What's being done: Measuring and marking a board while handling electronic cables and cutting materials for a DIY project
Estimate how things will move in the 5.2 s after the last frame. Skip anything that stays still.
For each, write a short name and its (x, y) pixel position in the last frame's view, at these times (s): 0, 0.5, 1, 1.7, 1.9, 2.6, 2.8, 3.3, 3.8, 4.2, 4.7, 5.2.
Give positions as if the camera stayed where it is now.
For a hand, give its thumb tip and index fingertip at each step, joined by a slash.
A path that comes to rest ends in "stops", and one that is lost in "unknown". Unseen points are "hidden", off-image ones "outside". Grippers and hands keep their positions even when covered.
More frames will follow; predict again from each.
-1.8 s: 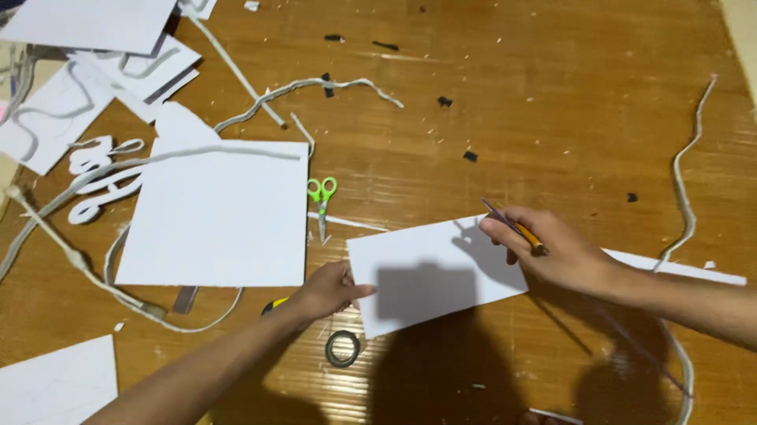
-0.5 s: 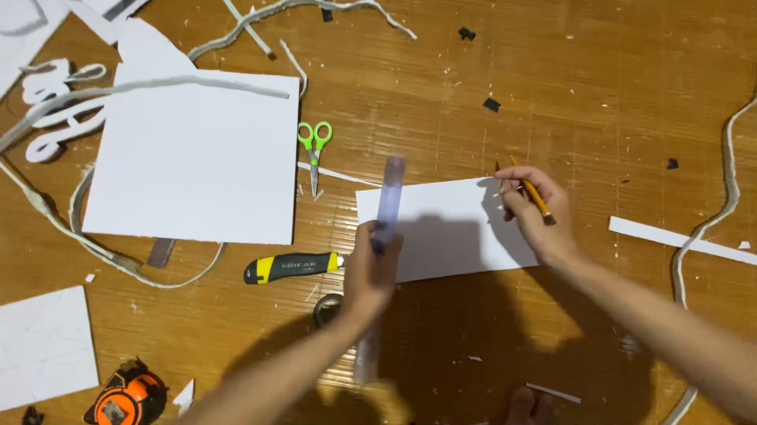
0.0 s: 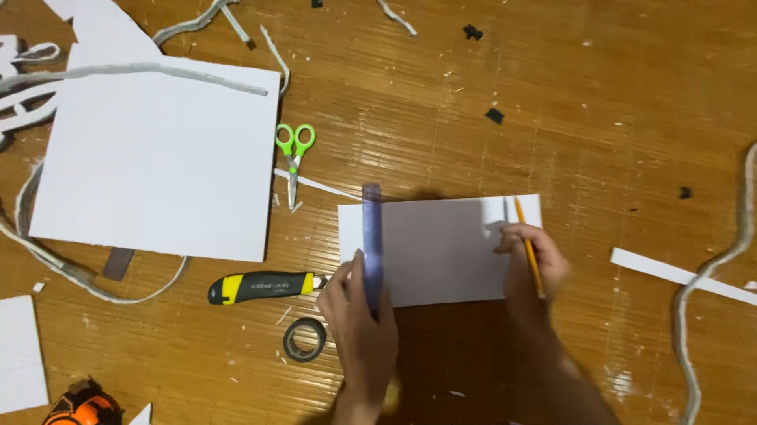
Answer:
small rectangular white foam board: (441, 251) (462, 249) (496, 250) stops
translucent blue ruler: (375, 295) (392, 281) (425, 277) (424, 279) (424, 278) (424, 278) (424, 279) (424, 280) (424, 283) (425, 284) (421, 279) (416, 280)
yellow pencil: (530, 250) (573, 239) (507, 235) (465, 215) (470, 213) (474, 228) (475, 228) (476, 229) (474, 227) (473, 227) (486, 228) (489, 228)
left hand: (380, 284)/(354, 251) (401, 279)/(373, 248) (435, 291)/(432, 256) (439, 298)/(430, 261) (431, 289)/(425, 243) (430, 304)/(425, 231) (430, 304)/(425, 233) (429, 308)/(427, 242) (430, 307)/(434, 251) (432, 306)/(434, 250) (430, 304)/(432, 242) (420, 301)/(426, 237)
right hand: (513, 229)/(504, 240) (554, 223)/(563, 212) (514, 217)/(484, 197) (430, 253)/(443, 196) (438, 236)/(446, 195) (440, 239)/(449, 211) (442, 239)/(450, 214) (443, 238)/(452, 217) (442, 240)/(449, 218) (441, 236)/(448, 215) (470, 230)/(460, 216) (474, 226)/(461, 212)

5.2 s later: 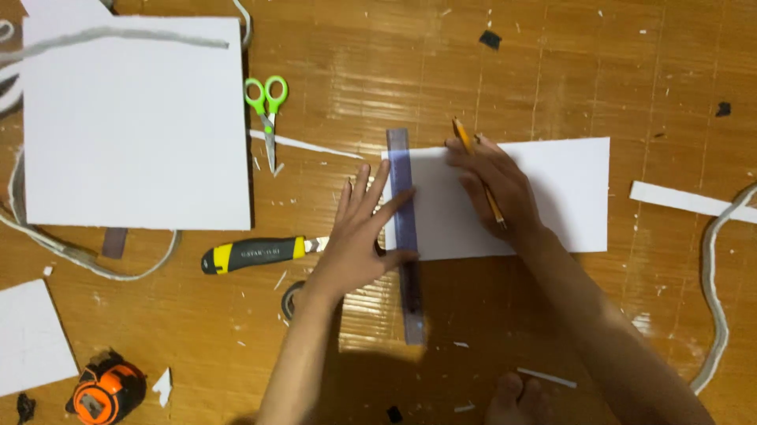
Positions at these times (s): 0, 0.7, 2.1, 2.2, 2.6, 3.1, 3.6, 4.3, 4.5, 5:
translucent blue ruler: (406, 236) (400, 231) (390, 226) stops
yellow pencil: (479, 174) (476, 184) (473, 168) (471, 170) (467, 169) (464, 180) (462, 171) stops
left hand: (412, 258)/(413, 190) (408, 252)/(407, 187) (397, 251)/(389, 174) (396, 251)/(389, 175) (398, 254)/(390, 178) (403, 261)/(388, 178) (404, 260)/(386, 180) (405, 257)/(388, 179) (394, 248)/(360, 172) (120, 310)/(71, 347)
right hand: (462, 173)/(447, 158) (452, 162)/(437, 168) (449, 145)/(426, 142) (446, 147)/(427, 143) (443, 138)/(429, 167) (424, 153)/(418, 171) (429, 139)/(422, 165) stops

